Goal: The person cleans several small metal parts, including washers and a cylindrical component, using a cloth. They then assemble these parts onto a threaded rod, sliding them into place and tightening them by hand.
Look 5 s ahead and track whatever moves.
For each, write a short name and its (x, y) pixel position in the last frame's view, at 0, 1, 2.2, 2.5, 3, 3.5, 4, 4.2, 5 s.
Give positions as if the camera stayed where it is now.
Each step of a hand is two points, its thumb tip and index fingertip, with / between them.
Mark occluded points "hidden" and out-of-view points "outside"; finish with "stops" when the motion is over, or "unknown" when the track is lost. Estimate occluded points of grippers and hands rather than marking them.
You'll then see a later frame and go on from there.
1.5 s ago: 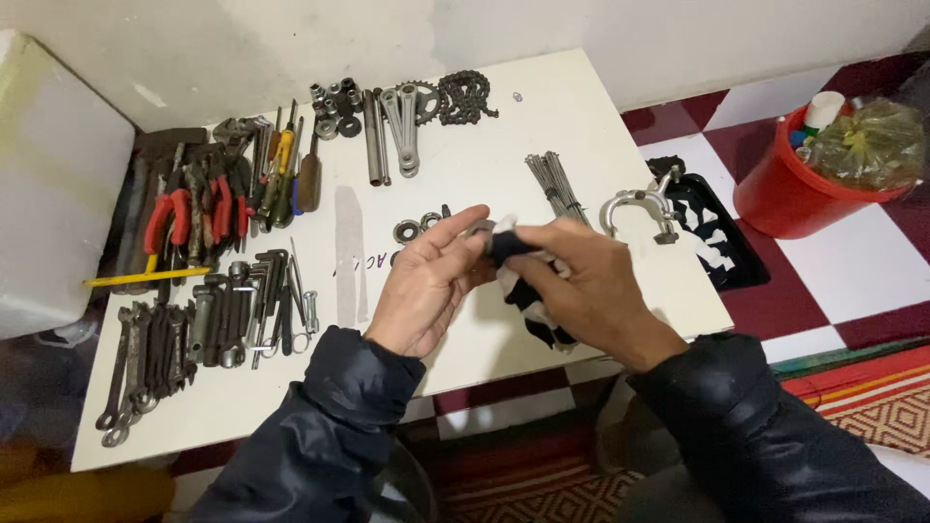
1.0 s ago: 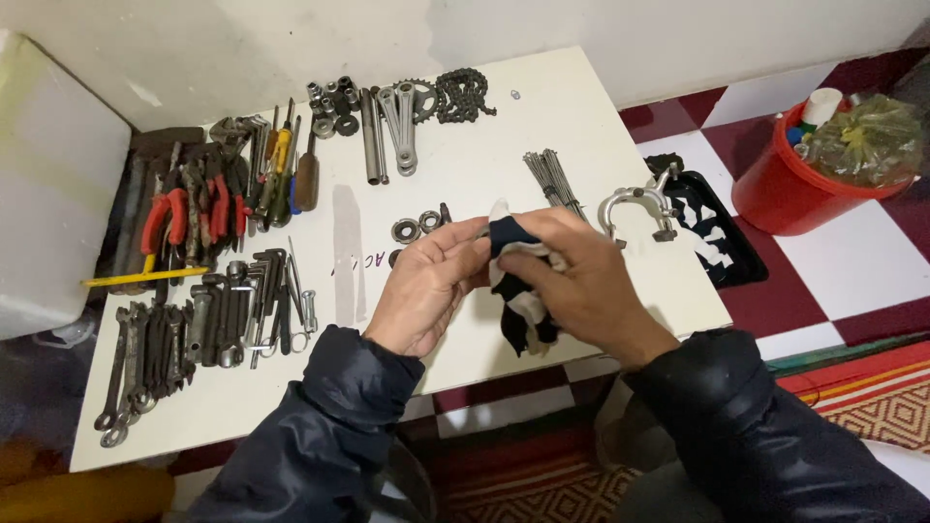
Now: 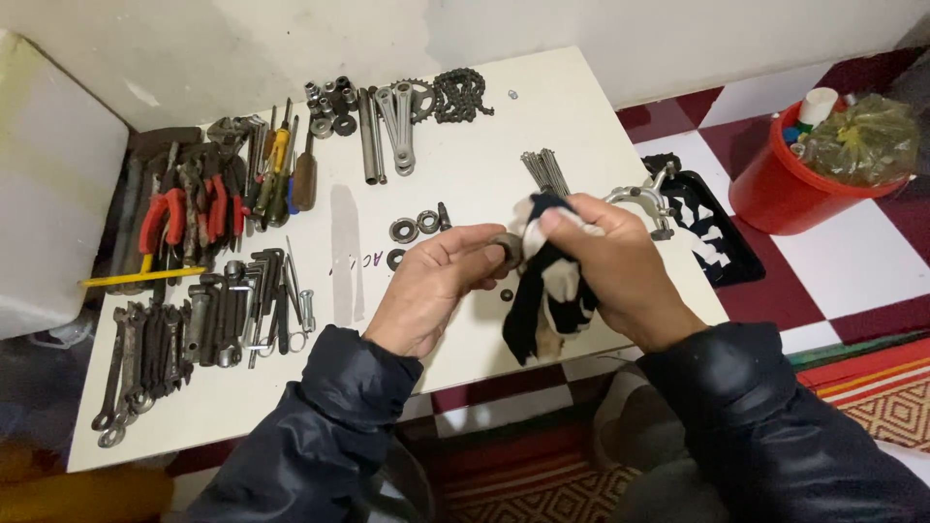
black and white cloth: (549, 279) (516, 299) (518, 300) (516, 296) (517, 298) (521, 309) (525, 291) (512, 295) (524, 305)
small dark metal ring: (504, 250) (493, 257) (494, 254) (493, 249) (495, 259) (500, 260) (494, 253) (487, 258) (500, 261)
left hand: (501, 255)/(503, 232) (497, 272)/(504, 240) (504, 270)/(499, 237) (495, 266)/(495, 231) (493, 273)/(500, 244) (502, 278)/(502, 252) (503, 276)/(495, 244) (493, 278)/(493, 244) (509, 279)/(506, 249)
right hand: (543, 218)/(540, 212) (507, 229)/(504, 242) (514, 235)/(511, 233) (518, 229)/(516, 227) (518, 234)/(514, 231) (521, 238)/(515, 244) (526, 223)/(522, 226) (503, 234)/(503, 228) (514, 239)/(512, 242)

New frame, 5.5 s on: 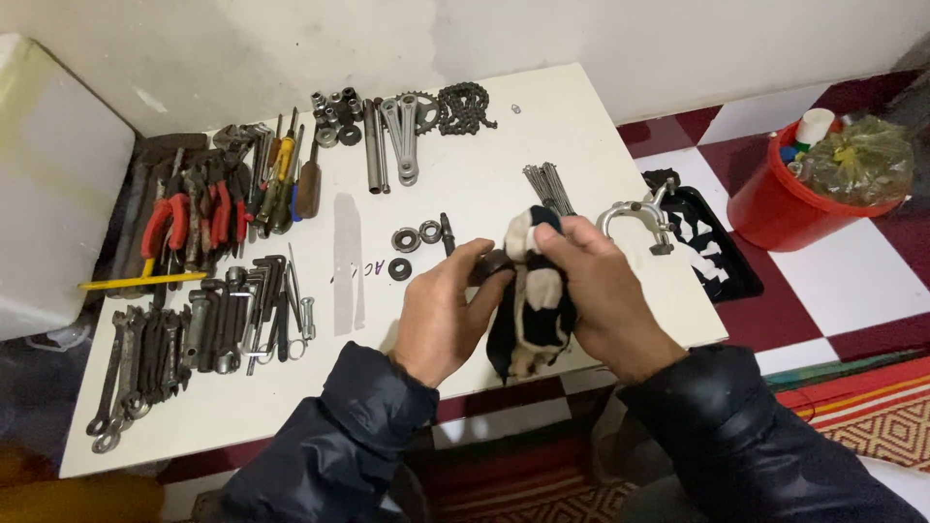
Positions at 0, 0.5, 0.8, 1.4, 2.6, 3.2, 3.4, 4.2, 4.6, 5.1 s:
black and white cloth: (533, 295) (525, 314) (521, 315) (519, 312) (519, 298) (530, 305) (535, 302) (531, 311) (543, 293) (540, 300)
left hand: (505, 276)/(492, 242) (510, 287)/(492, 260) (500, 270)/(496, 250) (477, 261)/(496, 265) (470, 246)/(498, 260) (478, 254)/(501, 242) (470, 249)/(495, 245) (495, 263)/(499, 259) (478, 242)/(502, 263) (485, 245)/(507, 281)
right hand: (540, 229)/(537, 232) (512, 249)/(511, 248) (513, 251)/(506, 247) (509, 256)/(506, 241) (509, 275)/(495, 256) (515, 266)/(506, 248) (525, 264)/(518, 247) (518, 267)/(514, 253) (538, 249)/(532, 236) (521, 252)/(524, 238)

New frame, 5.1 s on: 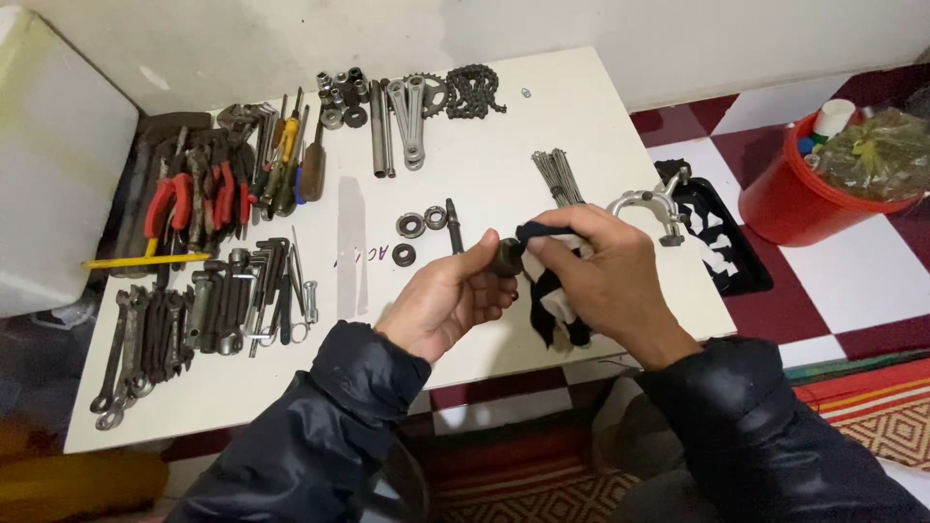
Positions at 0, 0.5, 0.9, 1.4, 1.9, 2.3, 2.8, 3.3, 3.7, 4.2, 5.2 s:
black and white cloth: (551, 291) (574, 286) (596, 284) (617, 272) (654, 261) (681, 242) (702, 237) (698, 246) (587, 285) (565, 288) (566, 278)
small dark metal ring: (507, 257) (460, 232) (395, 230) (437, 249) stops
large silver washer: hidden (544, 266) (544, 266) (544, 266) (544, 266) (544, 266) (547, 266) (537, 243) (552, 225) (543, 237) (538, 237)
left hand: (495, 233)/(516, 270) (453, 218)/(462, 230) (410, 237)/(394, 215) (440, 258)/(438, 228) (428, 259)/(427, 252) (534, 282)/(528, 253) (550, 289)/(534, 263) (552, 264)/(535, 231) (552, 249)/(546, 198) (549, 272)/(544, 226) (549, 263)/(543, 227)
right hand: (532, 241)/(537, 226) (571, 233)/(569, 214) (594, 234)/(592, 219) (617, 219)/(615, 209) (661, 210)/(663, 191) (699, 184)/(704, 170) (731, 177)/(731, 169) (719, 184)/(713, 179) (597, 217)/(597, 201) (572, 241)/(570, 216) (567, 224)/(577, 203)

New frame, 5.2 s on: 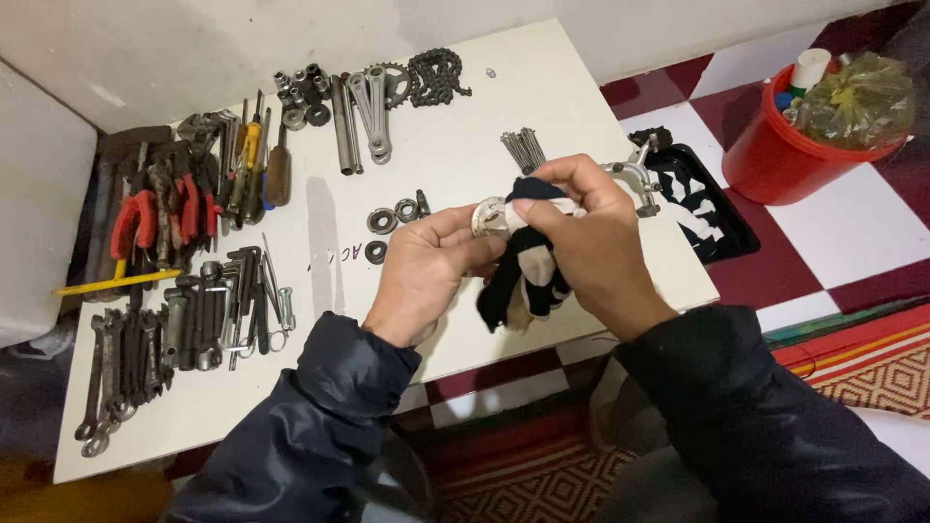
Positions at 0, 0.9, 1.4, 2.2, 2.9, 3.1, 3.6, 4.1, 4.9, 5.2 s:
left hand: (509, 245)/(501, 208) (512, 252)/(507, 215) (504, 236)/(498, 199) (503, 241)/(489, 205) (496, 237)/(501, 197) (506, 254)/(489, 198) (489, 237)/(479, 189) (496, 242)/(488, 203) (500, 239)/(499, 198) (494, 239)/(492, 203)
right hand: (521, 202)/(530, 179) (500, 211)/(509, 191) (538, 186)/(552, 174) (503, 216)/(515, 191) (516, 220)/(521, 208) (528, 217)/(536, 203) (537, 199)/(540, 173) (532, 200)/(528, 190) (535, 199)/(536, 187) (505, 204)/(516, 181)

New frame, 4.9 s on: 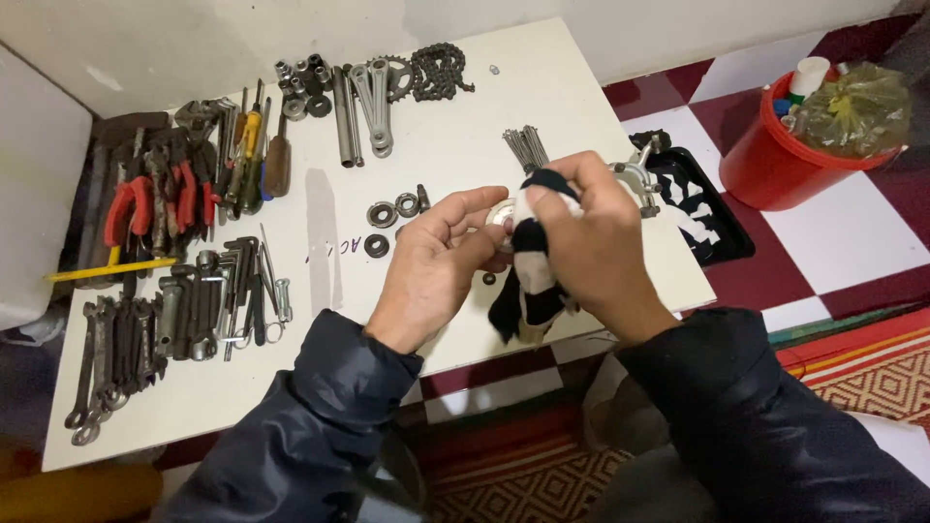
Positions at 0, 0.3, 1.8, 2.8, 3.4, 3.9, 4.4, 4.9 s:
black and white cloth: (532, 261) (522, 245) (548, 242) (544, 234) (525, 282) (529, 274) (523, 259) (547, 265)
large silver washer: (504, 224) hidden (508, 219) (515, 215) (509, 213) (503, 210) (491, 199) (507, 214)
left hand: (502, 233)/(502, 193) (496, 233)/(495, 197) (497, 230)/(505, 206) (508, 228)/(516, 211) (503, 220)/(504, 194) (497, 214)/(495, 191) (485, 210)/(490, 194) (494, 217)/(502, 196)
right hand: (538, 194)/(540, 182) (509, 198)/(520, 175) (579, 151)/(565, 169) (599, 144)/(547, 171) (540, 184)/(520, 190) (526, 198)/(522, 192) (495, 235)/(508, 165) (518, 233)/(519, 179)

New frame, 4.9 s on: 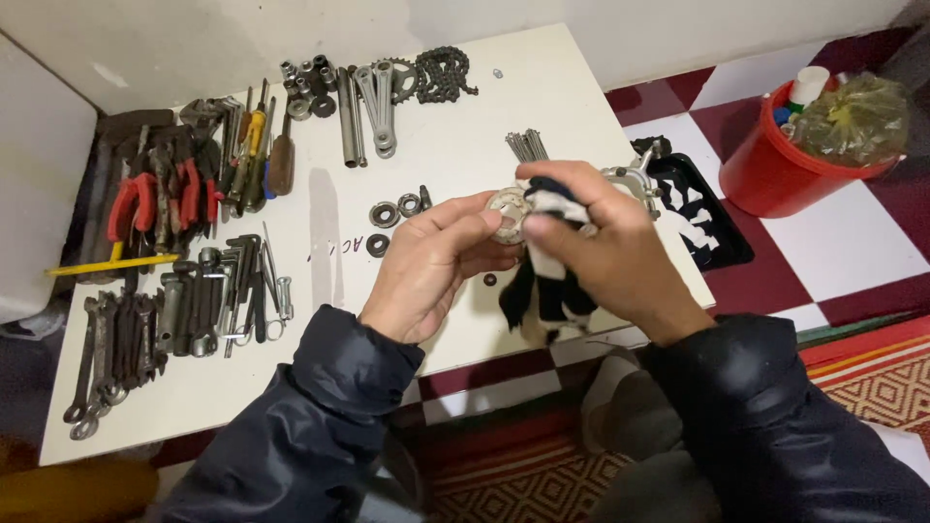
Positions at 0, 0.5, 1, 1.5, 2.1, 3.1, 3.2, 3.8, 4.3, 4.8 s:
black and white cloth: (548, 264) (550, 271) (567, 243) (555, 267) (556, 272) (559, 219) (540, 233) (589, 214) (545, 251) (581, 244)
large silver washer: (509, 215) (514, 233) (501, 208) (514, 234) (508, 235) (518, 277) (525, 278) (524, 288) (529, 290) (522, 261)
left hand: (496, 218)/(504, 197) (512, 229)/(519, 204) (498, 226)/(497, 197) (512, 247)/(524, 213) (515, 247)/(505, 227) (510, 278)/(526, 205) (518, 278)/(538, 238) (515, 288)/(540, 207) (517, 288)/(543, 232) (514, 268)/(516, 205)
right hand: (520, 233)/(521, 179) (524, 214)/(522, 180) (573, 167)/(580, 161) (549, 223)/(530, 190) (536, 228)/(538, 195) (551, 197)/(544, 162) (524, 222)/(511, 199) (629, 132)/(634, 132) (533, 209)/(524, 199) (608, 146)/(588, 159)

